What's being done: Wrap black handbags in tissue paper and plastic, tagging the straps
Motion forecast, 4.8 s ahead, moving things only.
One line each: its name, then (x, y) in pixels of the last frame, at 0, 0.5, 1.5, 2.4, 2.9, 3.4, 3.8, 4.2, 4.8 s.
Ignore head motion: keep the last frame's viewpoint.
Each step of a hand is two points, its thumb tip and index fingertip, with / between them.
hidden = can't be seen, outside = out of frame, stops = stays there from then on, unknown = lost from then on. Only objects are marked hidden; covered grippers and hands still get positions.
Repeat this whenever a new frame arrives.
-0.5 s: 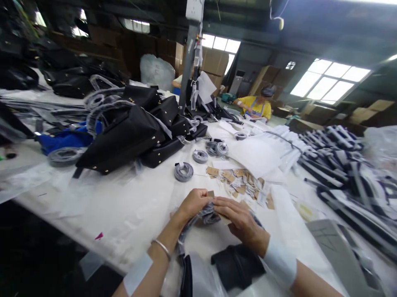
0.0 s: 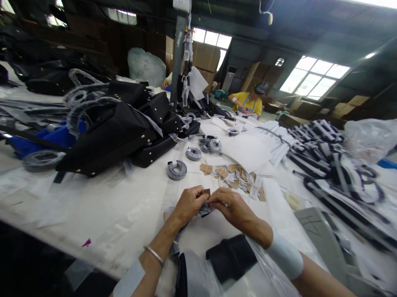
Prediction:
coiled strap in plastic: (205, 208) (211, 213) (216, 217) (214, 214) (209, 204) (208, 200) (214, 203) (213, 208) (217, 215)
left hand: (209, 196)/(204, 202) (215, 212)/(211, 200) (213, 229)/(216, 219) (210, 224)/(217, 221) (206, 220)/(213, 205) (204, 211)/(206, 201) (210, 214)/(214, 201) (218, 217)/(219, 210) (218, 199)/(218, 206)
right hand: (212, 202)/(210, 206) (211, 208)/(217, 202) (225, 220)/(224, 216) (219, 239)/(210, 244) (220, 214)/(215, 207) (224, 233)/(215, 226) (219, 221)/(213, 223) (219, 209)/(217, 212) (222, 209)/(222, 213)

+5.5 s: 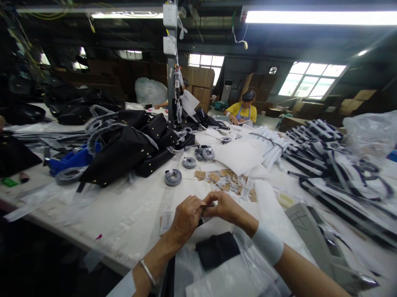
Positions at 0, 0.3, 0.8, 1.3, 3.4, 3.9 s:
small brown paper tag: hidden hidden (204, 205) (203, 197) hidden hidden
left hand: (203, 204)/(206, 210) (204, 204)/(203, 208) (200, 219)/(200, 219) (197, 208)/(199, 205) (226, 196)/(224, 201) (208, 216)/(205, 205)
right hand: (205, 215)/(203, 208) (206, 213)/(206, 209) (208, 210)/(208, 211) (205, 200)/(207, 202) (212, 213)/(208, 214) (215, 217)/(209, 219)

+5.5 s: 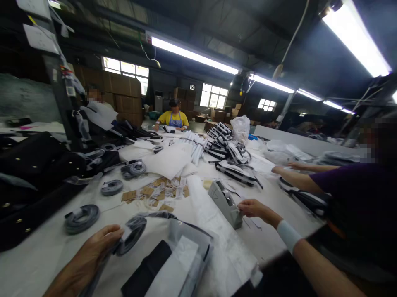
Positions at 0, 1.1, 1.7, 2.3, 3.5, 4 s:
black handbag wrapped in tissue and plastic: (167, 264) (167, 264) (167, 264) (167, 264) (167, 264) (162, 286)
coiled strap in plastic: (131, 234) (124, 240) (128, 238) (121, 241) (143, 227) (143, 224)
left hand: (127, 230)/(121, 228) (123, 235)/(116, 234) (124, 241)/(115, 238) (120, 238)/(119, 236) (86, 251)/(92, 241) outside/(120, 275)

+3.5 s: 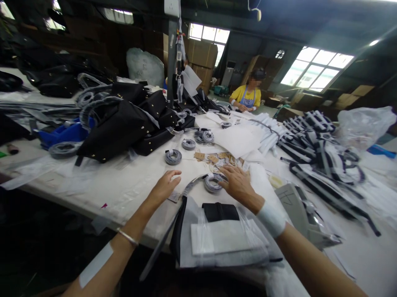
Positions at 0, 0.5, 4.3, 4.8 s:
coiled strap in plastic: (213, 183) (353, 225) stops
left hand: (182, 177)/(182, 173) (192, 227)/(195, 205) (135, 145)/(128, 130) (125, 139)/(124, 139)
right hand: (220, 182)/(218, 170) (221, 248)/(218, 220) unknown

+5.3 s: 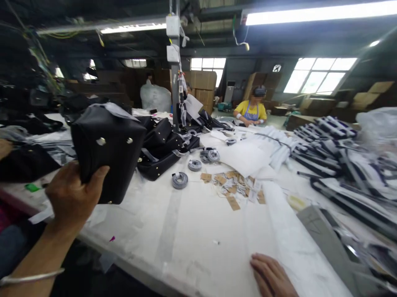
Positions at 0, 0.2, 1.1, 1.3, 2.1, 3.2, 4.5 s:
black handbag with gold clasp: (109, 155) (172, 193) (227, 252) (227, 237) (223, 253) (220, 246) (215, 244)
left hand: (101, 168)/(98, 167) (168, 224)/(173, 217) (226, 269)/(233, 270) (218, 238)/(221, 239) unknown

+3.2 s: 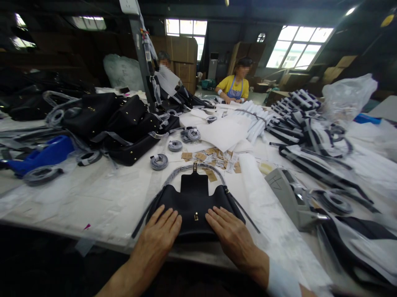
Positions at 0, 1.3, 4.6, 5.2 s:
black handbag with gold clasp: (195, 214) (193, 212) hidden (178, 219)
white tissue paper sheet: hidden hidden (171, 206) (211, 182)
left hand: (167, 228)/(182, 218) (189, 230)/(185, 202) unknown
right hand: (221, 227)/(204, 217) (189, 224)/(191, 197) (197, 210)/(189, 205) (193, 204)/(193, 210)

